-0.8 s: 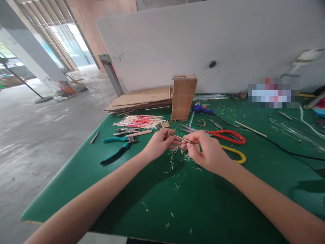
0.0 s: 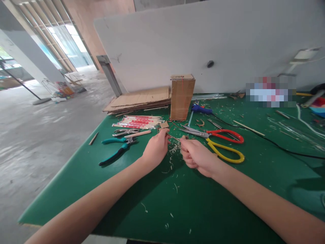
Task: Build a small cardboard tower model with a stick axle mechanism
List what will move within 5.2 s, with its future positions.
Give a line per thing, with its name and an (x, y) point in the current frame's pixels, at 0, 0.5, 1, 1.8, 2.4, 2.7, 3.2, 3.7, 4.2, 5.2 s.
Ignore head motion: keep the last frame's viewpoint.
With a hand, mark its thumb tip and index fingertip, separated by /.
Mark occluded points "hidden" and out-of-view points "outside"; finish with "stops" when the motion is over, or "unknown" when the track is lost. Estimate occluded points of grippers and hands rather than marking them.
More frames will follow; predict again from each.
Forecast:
thin metal awl: (176, 138) (175, 138) (175, 139) (175, 140) (181, 142) (184, 144) (178, 144) hidden hidden (199, 127)
small cardboard block: (167, 134) hidden hidden hidden hidden (177, 136) (167, 139) (166, 143) stops
shaped cardboard cutout: (214, 157) (214, 157) (214, 157) (214, 157) (214, 157) (214, 157) (214, 157) (214, 157) (214, 157) (192, 131)
left hand: (166, 137)/(170, 132) (166, 141)/(171, 133) (167, 140)/(171, 133) (168, 143)/(172, 134) (174, 145)/(178, 134) (178, 141)/(173, 122) (177, 147)/(176, 143) (170, 130)/(172, 126) (172, 152)/(175, 145) (171, 145)/(177, 138)
right hand: (180, 138)/(187, 151) (186, 143)/(180, 144) (179, 141)/(178, 148) (180, 142)/(178, 149) (178, 137)/(177, 147) (181, 135)/(183, 146) (178, 141)/(181, 151) (187, 137)/(187, 143) (202, 143)/(209, 151) (191, 135)/(194, 137)

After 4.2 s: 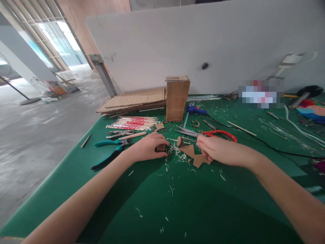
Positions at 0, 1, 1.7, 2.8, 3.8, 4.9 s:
thin metal awl: hidden (194, 128) (179, 140) hidden hidden (179, 142)
shaped cardboard cutout: (194, 155) (187, 132) (170, 129) (175, 134) (182, 133) (160, 127)
left hand: (167, 153)/(170, 146) (167, 146)/(172, 139) (172, 139)/(174, 137) (171, 144)/(172, 144) (174, 146)/(178, 141) (161, 132)/(159, 136)
right hand: (197, 144)/(204, 152) (187, 136)/(189, 138) (189, 146)/(183, 140) (185, 149)/(178, 150) (184, 146)/(180, 145) (186, 150)/(182, 151)

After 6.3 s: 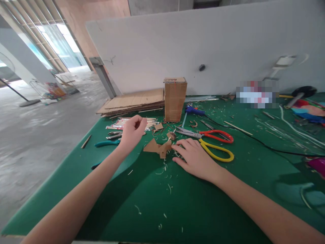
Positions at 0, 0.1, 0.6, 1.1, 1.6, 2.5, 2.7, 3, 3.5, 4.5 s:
small cardboard block: (163, 154) (163, 154) (163, 154) (172, 147) (180, 141) (173, 149) (176, 143) (181, 137) (171, 148) (177, 142)
shaped cardboard cutout: (157, 147) (157, 147) (157, 147) (149, 144) (157, 130) (163, 138) (165, 140) (175, 143) (174, 136) (175, 136)
left hand: (146, 121)/(144, 129) (146, 125)/(145, 128) (132, 121)/(137, 117) (144, 153)/(155, 149) (149, 144)/(162, 133) (161, 138)/(157, 140) (162, 138)/(159, 141) (170, 147)/(170, 147) (170, 150)/(170, 140) (171, 149)/(169, 142)
right hand: (176, 157)/(173, 149) (174, 158)/(173, 152) (167, 155)/(161, 149) (172, 148)/(168, 148) (183, 145)/(180, 145) (181, 149)/(177, 150) (184, 145)/(182, 143) (187, 140)/(188, 137) (180, 149)/(178, 148) (183, 146)/(184, 145)

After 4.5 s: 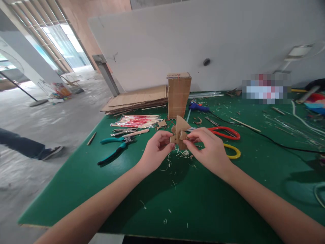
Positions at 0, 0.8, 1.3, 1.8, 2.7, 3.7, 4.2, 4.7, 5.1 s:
small cardboard block: (183, 136) (174, 138) (178, 143) stops
shaped cardboard cutout: (179, 131) (177, 146) (176, 152) (184, 149) (182, 149) (182, 152) stops
left hand: (175, 144)/(173, 137) (172, 141)/(174, 139) (176, 145)/(178, 140) (177, 149)/(179, 138) (178, 152)/(179, 142) (179, 149)/(181, 146) (178, 147)/(181, 146) (178, 148)/(180, 142) (179, 147)/(181, 143)
right hand: (188, 141)/(188, 140) (189, 143)/(183, 140) (186, 146)/(180, 145) (184, 145)/(182, 143) (184, 150)/(182, 145) (181, 149)/(179, 147) stops

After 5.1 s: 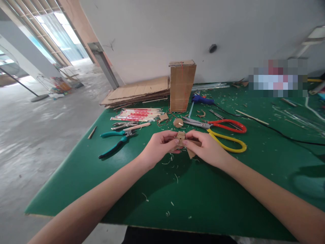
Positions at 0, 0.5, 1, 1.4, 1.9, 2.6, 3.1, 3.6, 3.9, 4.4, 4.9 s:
small cardboard block: (181, 136) (180, 140) (180, 138) (174, 134) (178, 141) (174, 133) (173, 139) (179, 136) (176, 134) (167, 128) (158, 121)
shaped cardboard cutout: (186, 145) (185, 148) (187, 149) (184, 142) (188, 151) (187, 143) (189, 155) (194, 149) (191, 145) (176, 134) (169, 124)
pale pink pen: (137, 126) (137, 126) (137, 126) (137, 126) (137, 126) (137, 126) (137, 126) (143, 127) (166, 95) (189, 129) (190, 138)
translucent pen cap: hidden hidden hidden hidden hidden hidden hidden hidden (163, 87) (184, 127) (185, 137)
left hand: (182, 140)/(184, 136) (181, 140)/(183, 140) (184, 142)/(185, 140) (180, 138)/(180, 137) (180, 146)/(181, 146) (178, 139)/(178, 136) (175, 141)/(174, 127) (181, 142)/(178, 132) (177, 138)/(174, 131) (169, 131)/(166, 125) (161, 126)/(156, 118)
right hand: (183, 141)/(181, 142) (181, 141)/(181, 145) (183, 142)/(182, 144) (193, 132)/(191, 133) (203, 130)/(201, 125) (196, 120)/(194, 117) (143, 122)/(144, 124) (145, 126)/(148, 127) (165, 102)/(161, 99) (191, 131)/(193, 135) (188, 138)/(199, 140)

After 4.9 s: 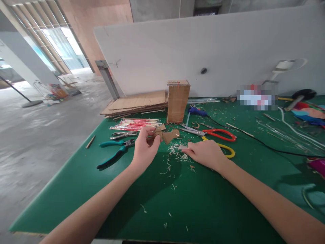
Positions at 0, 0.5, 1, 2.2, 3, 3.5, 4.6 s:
small cardboard block: (158, 133) (159, 134) (166, 140) (167, 141) (166, 145) (169, 143) (164, 146)
shaped cardboard cutout: (167, 136) (170, 138) (176, 147) (174, 146) (173, 150) (174, 149) (178, 150)
pale pink pen: (186, 148) (196, 136) (207, 151) (189, 158) (189, 158) (192, 155) (194, 148)
translucent pen cap: (181, 148) (175, 154) (175, 154) (175, 154) hidden hidden hidden
left hand: (160, 137)/(155, 131) (162, 137)/(158, 132) (169, 143)/(166, 140) (171, 145)/(168, 142) (172, 149)/(171, 144) (171, 148)/(170, 143) (177, 150)/(173, 147)
right hand: (184, 149)/(194, 151) (192, 139)/(187, 132) (193, 149)/(188, 147) (181, 156)/(175, 154) (179, 156)/(178, 153) (183, 152)/(182, 151) (179, 147)/(182, 139)

